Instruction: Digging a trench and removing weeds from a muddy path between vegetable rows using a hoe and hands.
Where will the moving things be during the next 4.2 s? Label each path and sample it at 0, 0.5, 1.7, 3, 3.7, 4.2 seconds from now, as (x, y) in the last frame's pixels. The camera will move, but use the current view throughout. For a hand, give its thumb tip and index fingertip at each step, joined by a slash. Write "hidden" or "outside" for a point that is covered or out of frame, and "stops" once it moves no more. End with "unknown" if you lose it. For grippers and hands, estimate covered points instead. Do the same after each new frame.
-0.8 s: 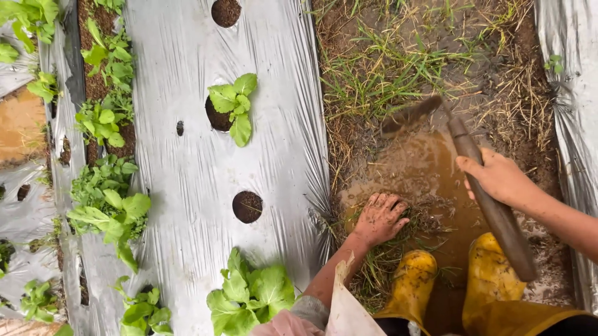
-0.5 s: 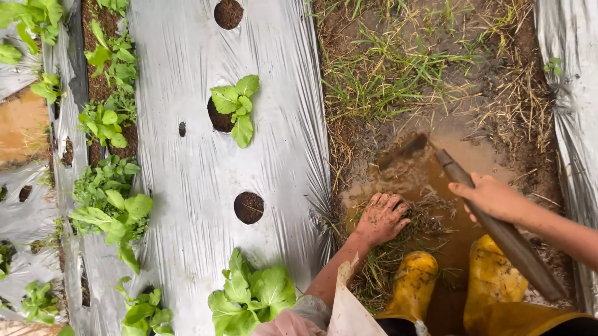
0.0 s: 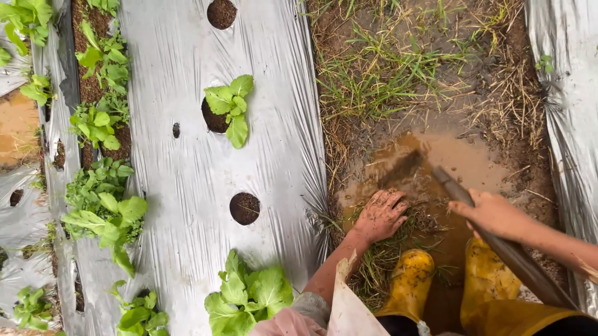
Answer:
short hoe with wooden handle: (474, 212) (474, 189) (461, 176) (516, 239) (530, 207) (501, 187)
clump of muddy pulled weeds: (383, 249) (384, 249) (382, 251) (382, 253) (368, 250) (361, 256)
left hand: (406, 218)/(407, 203) (405, 219)/(407, 204) (395, 224)/(409, 212) (434, 229)/(439, 213) (407, 236)/(414, 233) (405, 239)/(406, 229)
right hand: (454, 208)/(458, 211) (458, 189)/(467, 187) (446, 178)/(450, 176) (494, 232)/(510, 228) (508, 198)/(514, 210) (483, 185)/(498, 200)

